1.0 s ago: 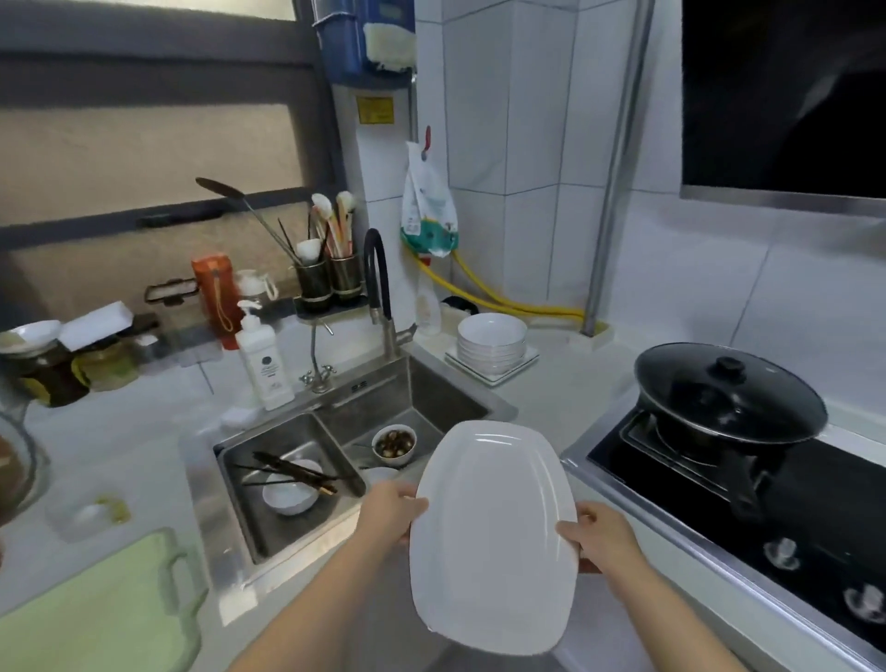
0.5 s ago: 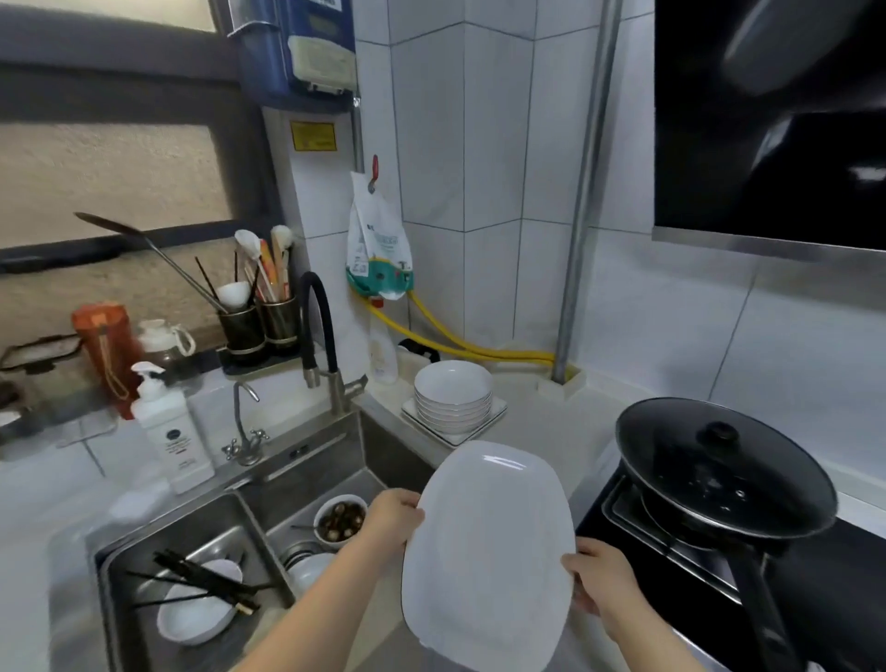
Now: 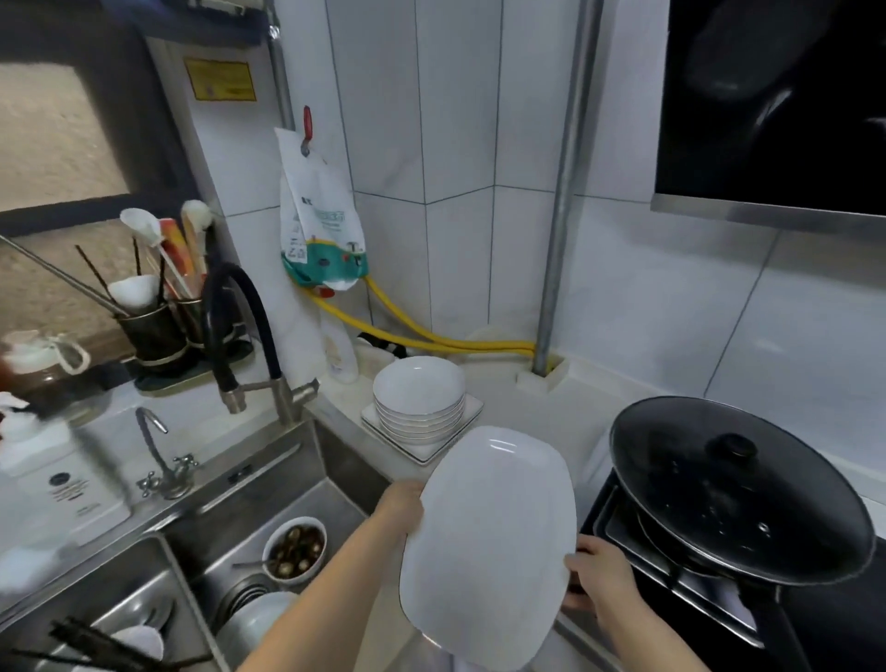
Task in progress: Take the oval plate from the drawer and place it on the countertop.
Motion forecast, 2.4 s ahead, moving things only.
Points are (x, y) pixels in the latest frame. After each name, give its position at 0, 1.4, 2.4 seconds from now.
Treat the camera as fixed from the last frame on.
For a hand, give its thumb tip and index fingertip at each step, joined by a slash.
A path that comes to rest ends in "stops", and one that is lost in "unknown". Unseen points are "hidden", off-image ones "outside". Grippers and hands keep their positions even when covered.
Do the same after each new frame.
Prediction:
white oval plate: (489, 547) (504, 479) (504, 472)
left hand: (417, 508)/(434, 494) (456, 459)/(468, 453) (461, 462)/(466, 454)
right hand: (573, 570)/(554, 545) (562, 503)/(559, 492) (550, 483)/(549, 479)

